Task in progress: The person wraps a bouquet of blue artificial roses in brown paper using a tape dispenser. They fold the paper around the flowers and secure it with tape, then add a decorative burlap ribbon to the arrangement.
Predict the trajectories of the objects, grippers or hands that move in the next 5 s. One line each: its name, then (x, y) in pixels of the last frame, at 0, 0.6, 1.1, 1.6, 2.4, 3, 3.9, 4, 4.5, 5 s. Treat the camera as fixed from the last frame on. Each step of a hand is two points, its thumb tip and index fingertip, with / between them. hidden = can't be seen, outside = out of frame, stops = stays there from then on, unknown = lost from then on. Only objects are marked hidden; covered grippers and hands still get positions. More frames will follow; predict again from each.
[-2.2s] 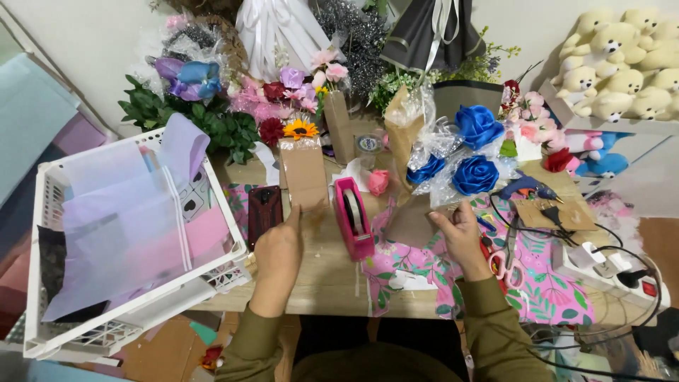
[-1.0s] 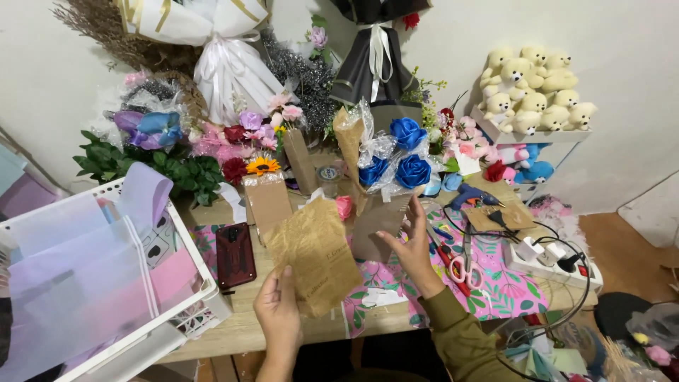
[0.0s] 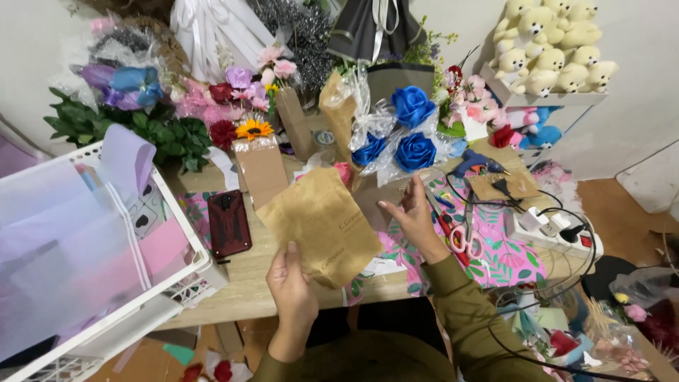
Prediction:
blue rose bouquet: (387, 146) (389, 159) (389, 125) (354, 120) (346, 116) (351, 122) (344, 116) (345, 110) stops
printed brown paper sheet: (320, 226) (315, 229) (289, 240) (280, 249) (303, 250) (309, 250) stops
left hand: (291, 245)/(301, 259) (279, 246)/(286, 237) (255, 265)/(251, 260) (247, 276)/(242, 269) (267, 265)/(264, 274) (274, 263)/(274, 263) (275, 265)/(276, 263) (276, 265)/(276, 261) stops
right hand: (381, 203)/(403, 171) (388, 210)/(411, 176) (390, 172)/(398, 161) (360, 170)/(378, 148) (352, 164)/(366, 160) (352, 168)/(365, 139) (351, 162)/(367, 163) (350, 158)/(360, 156) (349, 166)/(370, 138) (359, 166)/(383, 133)

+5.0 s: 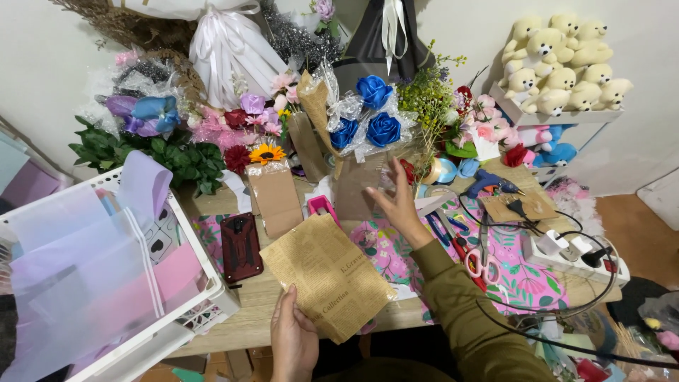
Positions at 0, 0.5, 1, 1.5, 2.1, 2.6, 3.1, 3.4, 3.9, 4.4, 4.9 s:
printed brown paper sheet: (327, 277) (371, 264) (403, 247) (398, 226) (419, 225) (420, 233) (417, 244) (408, 239) (405, 249) (420, 222) (419, 216)
left hand: (291, 288)/(289, 281) (308, 258)/(302, 235) (422, 297)/(368, 229) (399, 248)/(372, 218) (420, 259)/(401, 222) (434, 251)/(430, 246) (422, 270)/(394, 217) (391, 263)/(389, 232) (381, 258)/(380, 242) (409, 241)/(397, 242) (434, 235)/(424, 234)
right hand: (371, 189)/(394, 156) (394, 263)/(391, 256) (412, 261)/(411, 262) (405, 260)/(426, 228) (421, 251)/(411, 251) (415, 269)/(412, 279) (414, 271)/(411, 282) (423, 265)/(457, 214) (445, 251)/(446, 251) (414, 252)/(418, 244) (408, 253)/(418, 236)

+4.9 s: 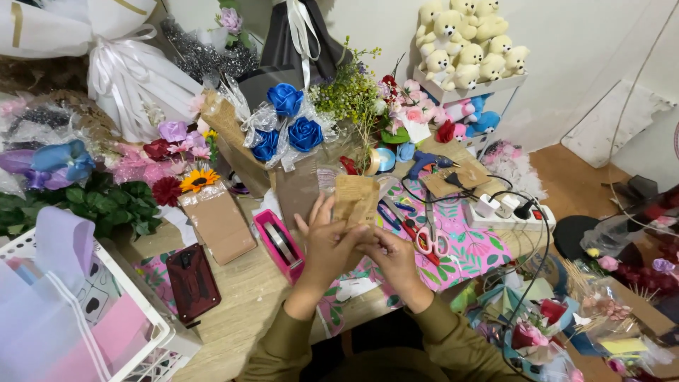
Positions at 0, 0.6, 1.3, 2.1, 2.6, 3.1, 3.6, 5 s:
printed brown paper sheet: (354, 210) (365, 201) (366, 158) (351, 134) (339, 125) (341, 122) (338, 121) (334, 126)
left hand: (368, 225)/(361, 226) (356, 233)/(341, 214) (303, 198)/(262, 187) (297, 181)/(270, 169) (289, 183)/(270, 167) (287, 184)/(274, 168) (289, 183)/(276, 168) (317, 190)/(265, 181)
right hand: (354, 247)/(359, 229) (357, 237)/(362, 217) (362, 185)/(365, 177) (337, 161)/(339, 159) (329, 156)/(331, 152) (332, 150)/(335, 149) (327, 159)/(327, 163) (313, 177)/(311, 174)

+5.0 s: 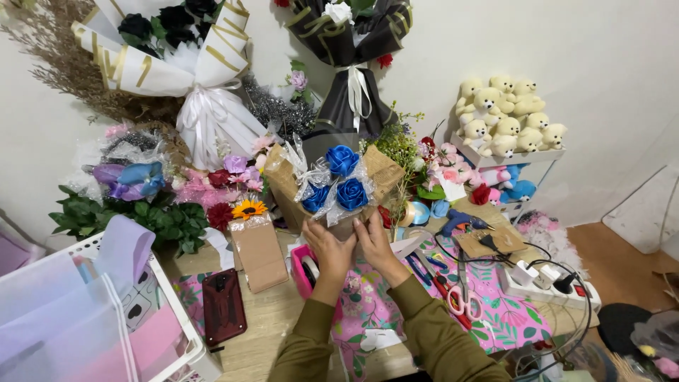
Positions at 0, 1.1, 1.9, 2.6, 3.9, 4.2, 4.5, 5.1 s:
blue rose bouquet: (333, 194) (343, 196) (362, 226) (382, 237) (343, 309) (343, 265) (349, 244) (343, 226)
printed brown paper sheet: (383, 177) (402, 186) (428, 215) (446, 222) (353, 239) (370, 204) (393, 193) (418, 212)
left hand: (358, 233)/(313, 218) (376, 241)/(322, 221) (399, 269)/(345, 258) (411, 308)/(346, 269) (308, 235)/(317, 220) (277, 255)/(281, 242) (287, 298)/(290, 281) (393, 252)/(297, 249)
right hand: (358, 220)/(356, 217) (382, 223)/(379, 226) (396, 260)/(395, 266) (408, 270)/(426, 278) (395, 296)/(383, 288) (393, 264)/(378, 246) (393, 261)/(410, 259) (383, 274)/(393, 263)

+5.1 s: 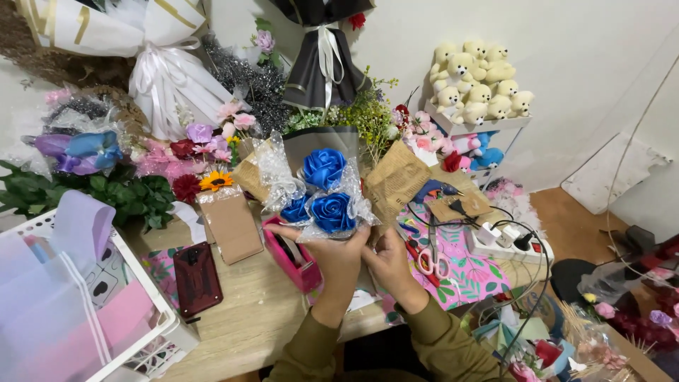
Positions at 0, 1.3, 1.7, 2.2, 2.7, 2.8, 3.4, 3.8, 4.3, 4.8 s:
blue rose bouquet: (318, 198) (351, 205) (349, 210) (350, 210) (353, 214) (352, 216) (355, 211) (360, 204) (360, 209) (339, 232)
printed brown paper sheet: (395, 183) (412, 186) (415, 196) (416, 194) (418, 194) (419, 198) (426, 206) (428, 189) (424, 185) (392, 183)
left hand: (371, 223)/(271, 224) (390, 247)/(317, 227) (385, 251)/(331, 238) (386, 248)/(332, 244) (386, 253)/(344, 229) (385, 255)/(350, 236) (377, 240)/(356, 216) (376, 246)/(346, 224) (373, 265)/(313, 247) (349, 177)/(332, 156)
right hand: (361, 245)/(371, 234) (372, 244)/(367, 238) (381, 260)/(385, 260) (380, 262)/(382, 256) (381, 263)/(371, 232) (381, 265)/(387, 253) (370, 254)/(367, 251) (375, 241)/(390, 258) (381, 244)/(397, 256) (377, 253)/(361, 225)

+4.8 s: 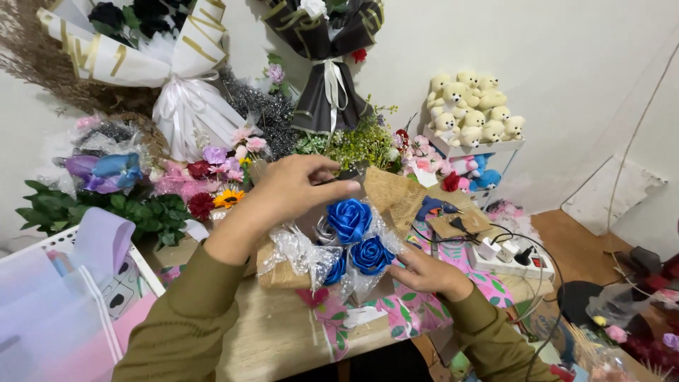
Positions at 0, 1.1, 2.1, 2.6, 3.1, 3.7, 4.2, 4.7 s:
blue rose bouquet: (345, 246) (349, 229) (353, 219) (352, 216) (280, 305) (305, 305) (303, 304) (307, 310)
printed brown paper sheet: (394, 201) (392, 192) (406, 175) (406, 177) (286, 252) (255, 304) (250, 307) (254, 309)
left hand: (354, 192)/(338, 175) (370, 165)/(374, 153) (335, 118)/(344, 108) (249, 166)/(255, 153) outside (315, 296)/(307, 294) (309, 298)/(308, 300) (315, 313)/(306, 304)
right hand: (381, 268)/(365, 241) (380, 253)/(370, 223) (387, 248)/(391, 226) (384, 245)/(390, 222) (345, 283)/(322, 260) (310, 311)/(307, 293) (315, 309)/(319, 302) (320, 284)/(318, 279)

